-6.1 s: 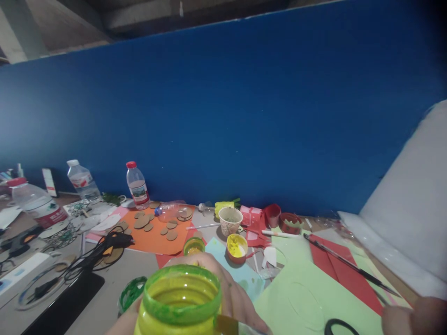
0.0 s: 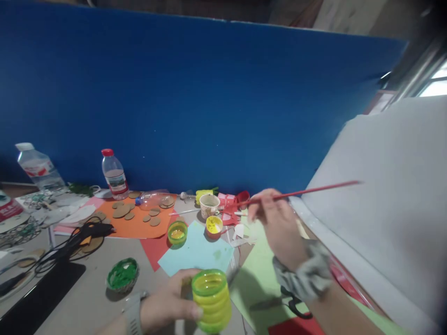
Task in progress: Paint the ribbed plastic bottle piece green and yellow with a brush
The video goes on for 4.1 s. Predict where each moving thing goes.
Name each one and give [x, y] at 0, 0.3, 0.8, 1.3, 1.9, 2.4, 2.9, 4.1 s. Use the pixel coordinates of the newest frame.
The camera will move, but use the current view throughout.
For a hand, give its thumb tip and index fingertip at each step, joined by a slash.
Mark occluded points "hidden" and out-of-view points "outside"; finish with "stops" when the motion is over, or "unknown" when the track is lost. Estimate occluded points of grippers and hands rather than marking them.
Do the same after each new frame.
yellow-green ribbed plastic bottle piece: [212, 301] [222, 312] [224, 311] [224, 312] [225, 312] [225, 315] stops
long red paintbrush: [288, 195] [236, 231] [241, 232] [241, 231] [245, 221] [238, 229] [251, 216] [244, 226]
left hand: [200, 313]/[216, 279] outside/[226, 300] outside/[226, 303] outside/[230, 301] outside/[229, 303] outside/[231, 306] outside/[229, 305] outside/[229, 306]
right hand: [256, 199]/[246, 211] [225, 231]/[223, 243] [225, 234]/[226, 248] [225, 231]/[225, 244] [225, 227]/[225, 240] [222, 230]/[222, 244] [228, 224]/[229, 239] [226, 227]/[223, 240]

